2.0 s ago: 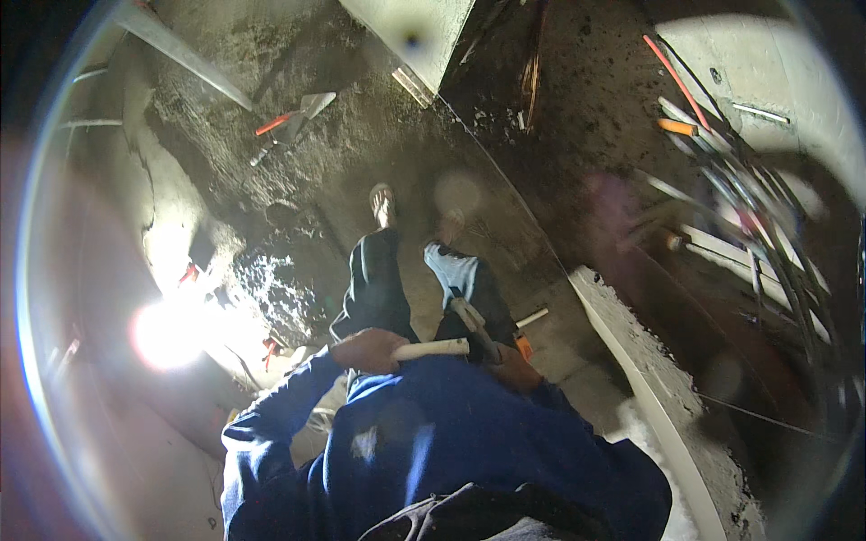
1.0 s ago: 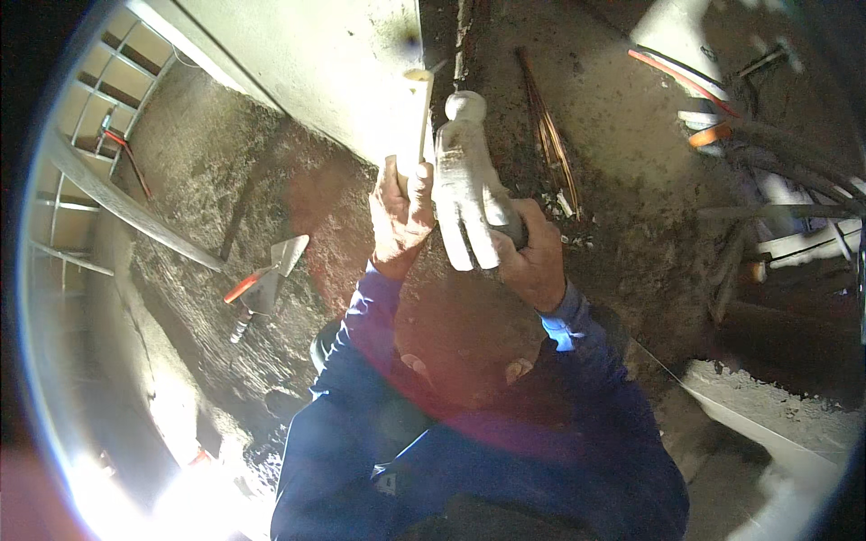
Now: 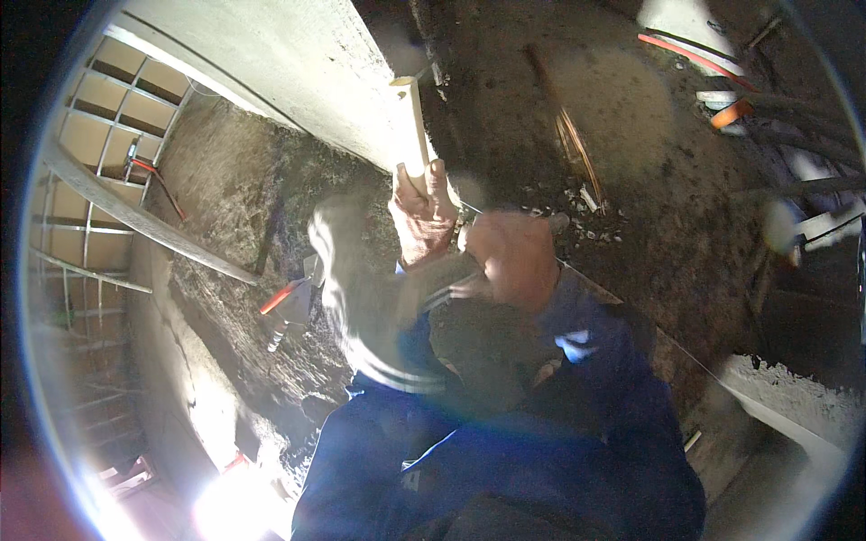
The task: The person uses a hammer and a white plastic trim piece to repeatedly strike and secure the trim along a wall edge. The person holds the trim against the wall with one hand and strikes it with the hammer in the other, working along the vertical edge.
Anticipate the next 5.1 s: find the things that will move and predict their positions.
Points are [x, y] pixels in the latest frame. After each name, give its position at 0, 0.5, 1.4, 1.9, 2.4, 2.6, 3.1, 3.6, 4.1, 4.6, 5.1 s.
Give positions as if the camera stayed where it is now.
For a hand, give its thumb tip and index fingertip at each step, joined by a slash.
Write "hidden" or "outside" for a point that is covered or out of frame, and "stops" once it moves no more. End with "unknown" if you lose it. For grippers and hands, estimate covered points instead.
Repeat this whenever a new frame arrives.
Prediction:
white plastic trim piece: [411, 138] [417, 127] [414, 144] [416, 139] [409, 142] [411, 133] [405, 128] [405, 137] [405, 132] [415, 136] [394, 123]
steel claw hammer: [426, 281] [432, 186] [414, 319] [435, 263] [439, 239] [421, 300] [402, 317] [415, 215] [421, 187] [426, 214] [420, 213]
left hand: [440, 167]/[418, 175] [459, 167]/[441, 172] [438, 180]/[420, 183] [444, 173]/[422, 174] [430, 164]/[415, 182] [443, 160]/[420, 177] [435, 169]/[413, 161] [428, 175]/[417, 172] [436, 183]/[410, 169] [434, 192]/[428, 192] [433, 169]/[421, 170]
right hand: [434, 277]/[469, 240] [437, 236]/[473, 209] [434, 321]/[457, 269] [444, 243]/[479, 216] [448, 283]/[485, 238] [446, 312]/[480, 258] [429, 270]/[465, 219] [435, 260]/[476, 220] [436, 231]/[473, 196] [441, 249]/[474, 217] [438, 236]/[479, 205]

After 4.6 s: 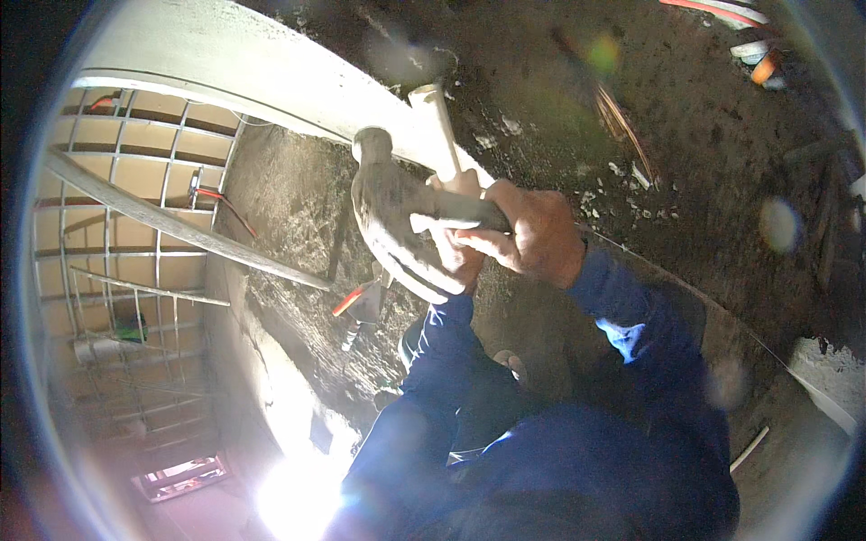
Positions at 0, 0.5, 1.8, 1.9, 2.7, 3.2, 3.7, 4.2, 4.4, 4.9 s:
white plastic trim piece: [438, 138] [415, 130] [401, 125] [405, 125] [417, 122] [418, 123] [430, 155] [440, 150] [420, 122] [405, 120]
steel claw hammer: [444, 207] [433, 207] [392, 220] [386, 282] [428, 208] [426, 339] [436, 128] [452, 116] [437, 164] [423, 331]
left hand: [464, 187]/[461, 187] [458, 166]/[449, 168] [455, 178]/[441, 166] [454, 179]/[438, 168] [462, 162]/[445, 152] [454, 148]/[451, 160] [456, 169]/[450, 163] [460, 159]/[453, 148] [477, 177]/[453, 169] [446, 160]/[413, 154]
right hand: [461, 238]/[491, 205] [452, 225]/[488, 192] [431, 266]/[442, 170] [437, 287]/[453, 221] [449, 241]/[474, 184] [452, 248]/[483, 206] [454, 165]/[498, 144] [467, 157]/[504, 149] [461, 216]/[497, 181] [455, 276]/[472, 214]

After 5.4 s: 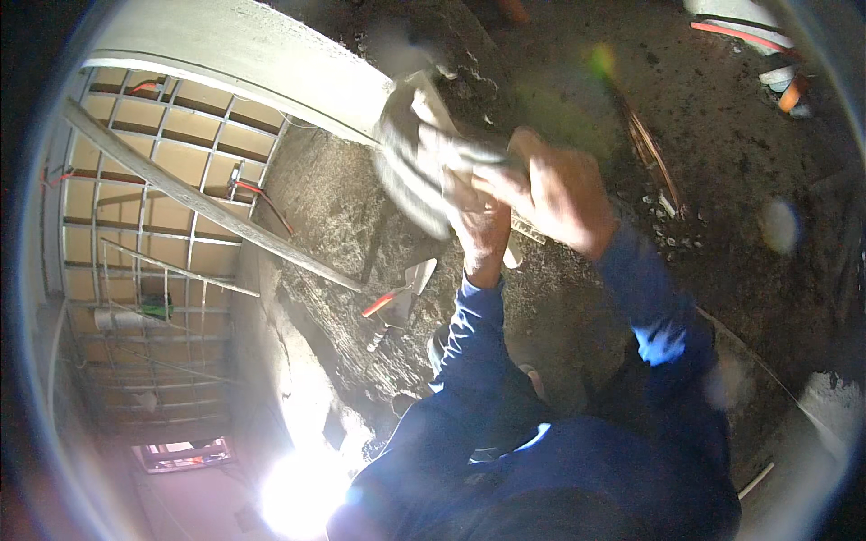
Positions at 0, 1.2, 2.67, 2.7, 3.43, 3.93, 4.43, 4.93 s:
white plastic trim piece: [437, 119] [434, 124] [429, 126] [428, 127] [411, 119] [441, 125] [388, 75] [419, 120]
steel claw hammer: [457, 154] [439, 240] [421, 264] [420, 307] [413, 277] [508, 163] [438, 192] [397, 104]
left hand: [482, 165]/[475, 164] [493, 170]/[484, 160] [478, 159]/[468, 157] [470, 155]/[462, 158] [456, 161]/[451, 156] [476, 169]/[457, 150] [393, 168]/[406, 123] [452, 129]/[423, 111]
right hand: [488, 180]/[520, 162] [468, 243]/[490, 184] [475, 252]/[509, 219] [474, 283]/[500, 244] [461, 295]/[495, 242] [522, 204]/[541, 191] [454, 230]/[483, 200] [417, 165]/[465, 132]

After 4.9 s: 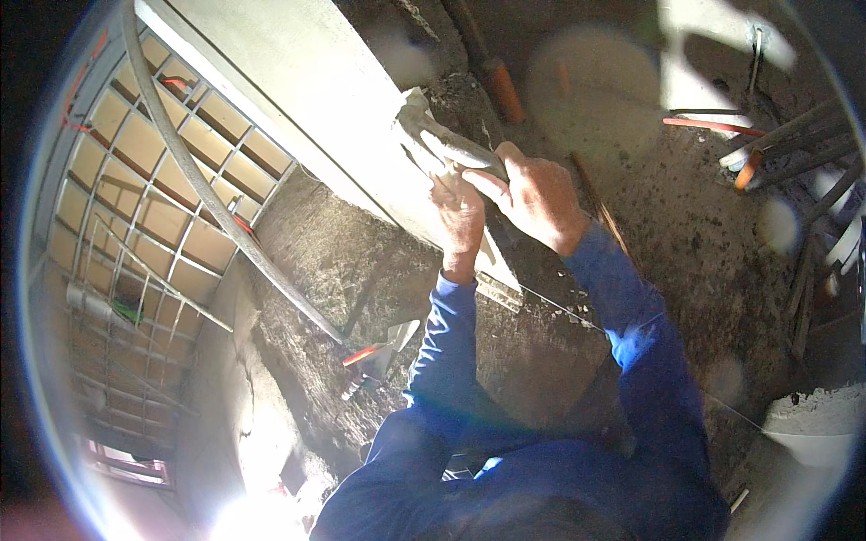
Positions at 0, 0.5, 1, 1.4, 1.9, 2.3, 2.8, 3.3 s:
white plastic trim piece: [449, 173] [443, 141] [418, 135] [418, 131] [411, 125] [415, 141] [404, 118] [406, 117]
steel claw hammer: [457, 147] [460, 149] [417, 253] [407, 248] [437, 151] [420, 197] [375, 252] [392, 271]
left hand: [474, 184]/[453, 167] [472, 182]/[457, 169] [448, 165]/[436, 161] [452, 169]/[429, 158] [452, 164]/[439, 167] [457, 198]/[433, 169] [452, 174]/[436, 161] [465, 168]/[442, 148]
right hand: [463, 192]/[498, 176] [471, 184]/[506, 176] [440, 246]/[481, 199] [440, 230]/[477, 193] [445, 190]/[477, 164] [443, 228]/[480, 201] [421, 263]/[462, 206] [434, 220]/[469, 184]

